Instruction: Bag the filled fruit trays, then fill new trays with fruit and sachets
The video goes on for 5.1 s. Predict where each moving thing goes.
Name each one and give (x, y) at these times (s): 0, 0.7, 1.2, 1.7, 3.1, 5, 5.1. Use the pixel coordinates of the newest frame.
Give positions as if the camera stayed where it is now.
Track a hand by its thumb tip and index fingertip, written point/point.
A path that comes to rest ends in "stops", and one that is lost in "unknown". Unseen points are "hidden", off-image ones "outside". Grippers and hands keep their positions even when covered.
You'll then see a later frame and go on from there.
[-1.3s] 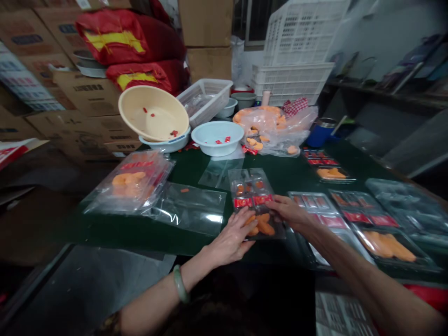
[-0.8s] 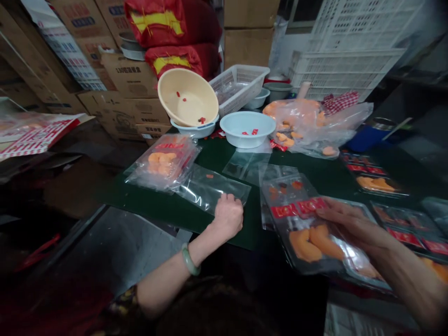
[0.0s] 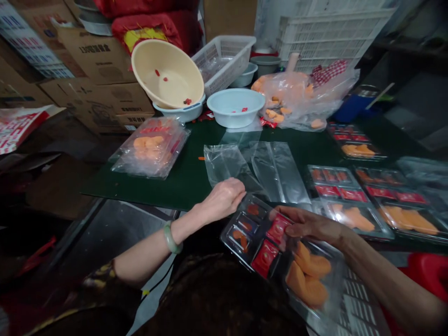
clear tray of orange fruit and red sachets: (281, 257) (277, 244) (270, 245) (234, 199) (220, 166) (149, 138) (149, 138)
clear plastic bag: (231, 168) (246, 172) (246, 168) (222, 164) (219, 166) (149, 138) (149, 138)
left hand: (245, 194)/(244, 199) (225, 190)/(226, 187) (223, 194)/(230, 190) (211, 193)/(218, 190) (203, 206)/(210, 207) (216, 149)/(218, 141) (305, 192)/(316, 188)
right hand: (288, 231)/(269, 218) (283, 221)/(267, 197) (278, 219)/(272, 196) (245, 193)/(251, 183) (221, 189)/(223, 190) (333, 182)/(327, 177) (368, 205)/(363, 204)

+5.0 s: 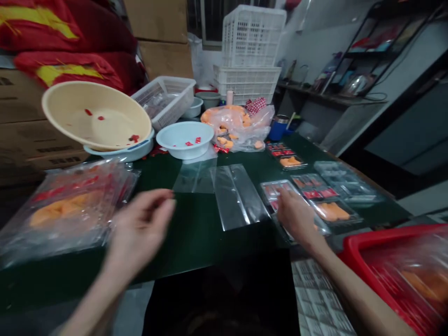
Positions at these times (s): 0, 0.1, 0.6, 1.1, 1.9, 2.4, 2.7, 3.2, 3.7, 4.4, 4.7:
clear tray of orange fruit and red sachets: (290, 205) (290, 208) (284, 215) (283, 239) (282, 293) (301, 307) (293, 313) (286, 287) (285, 278) (256, 252) (254, 233)
clear plastic bag: (238, 194) (238, 194) (238, 194) (236, 191) (233, 194) (240, 200) (244, 200) (244, 195) (261, 206) (237, 198) (245, 188)
left hand: (167, 203)/(168, 192) (262, 219)/(269, 212) (278, 230)/(278, 219) (226, 223)/(230, 223) (246, 215)/(229, 221) (240, 223)/(238, 229) (247, 225)/(245, 230) (263, 229)/(260, 232) (242, 217)/(236, 224) (227, 236)/(227, 243) (228, 217)/(232, 219)
right hand: (280, 200)/(276, 195) (308, 211)/(305, 210) (289, 204)/(293, 210) unknown

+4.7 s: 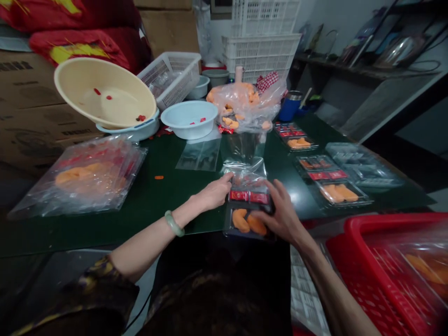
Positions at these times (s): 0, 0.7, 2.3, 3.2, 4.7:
clear tray of orange fruit and red sachets: (250, 207) (251, 198) (159, 182) stops
clear tray of orange fruit and red sachets: (332, 180) (332, 180) (324, 179) (278, 193) (294, 254)
clear plastic bag: (245, 166) (248, 171) (160, 186) stops
clear plastic bag: (199, 154) (199, 154) (199, 154) (199, 153) (242, 194)
left hand: (225, 192)/(230, 194) (229, 198)/(237, 201) (291, 184)/(299, 180) (198, 168)/(200, 173) (256, 200)/(258, 200)
right hand: (254, 211)/(261, 186) (250, 230)/(250, 204) (333, 177)/(335, 175) (278, 182)/(283, 181) (293, 227)/(280, 205)

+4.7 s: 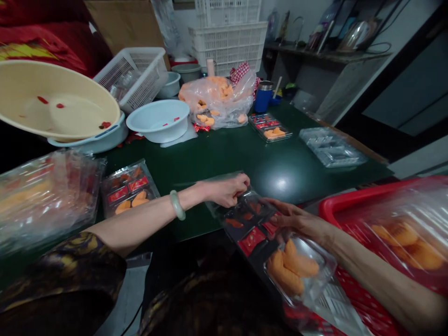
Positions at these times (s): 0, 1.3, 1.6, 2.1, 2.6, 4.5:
clear tray of orange fruit and red sachets: (273, 247) (253, 235) (236, 208) (237, 209) (230, 207) (125, 180)
clear plastic bag: (221, 194) (231, 198) (221, 178) (225, 176) (223, 173) (126, 183)
left hand: (234, 199)/(236, 199) (223, 219)/(229, 212) (211, 206)/(218, 201) (208, 209)/(216, 207) (210, 208)/(217, 206) (246, 155)/(251, 151)
right hand: (268, 222)/(259, 200) (261, 211)/(264, 199) (247, 196)/(254, 190) (226, 168)/(217, 160) (250, 240)/(232, 212) (276, 116)/(273, 115)

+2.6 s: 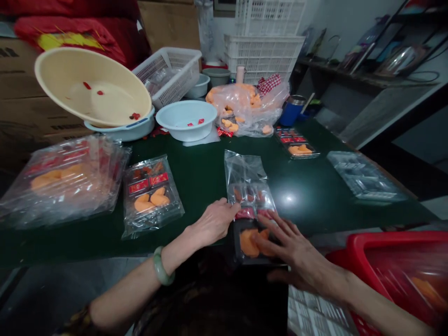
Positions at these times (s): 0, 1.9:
clear tray of orange fruit and red sachets: (254, 222) (155, 176)
clear plastic bag: (248, 184) (155, 179)
left hand: (228, 217)/(236, 217) (275, 169)/(279, 166)
right hand: (269, 261)/(253, 227) (307, 132)/(304, 131)

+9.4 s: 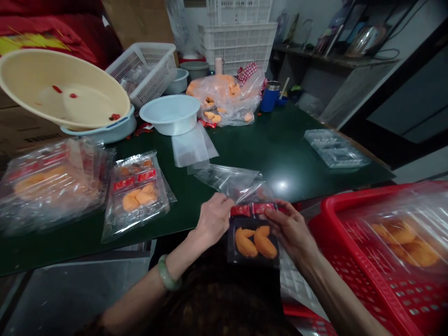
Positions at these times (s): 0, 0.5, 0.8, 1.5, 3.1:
clear tray of orange fruit and red sachets: (253, 227) (244, 212) (245, 210) (242, 192) (240, 173)
clear plastic bag: (234, 185) (232, 170) (242, 161) (239, 170) (241, 179)
left hand: (227, 202)/(231, 209) (227, 199)/(236, 197) (226, 199)/(235, 196) (226, 200)/(233, 205) (229, 190)/(221, 187)
right hand: (262, 207)/(270, 198) (226, 178)/(222, 160) (256, 128)/(267, 119) (244, 217)/(246, 211) (271, 197)/(266, 185)

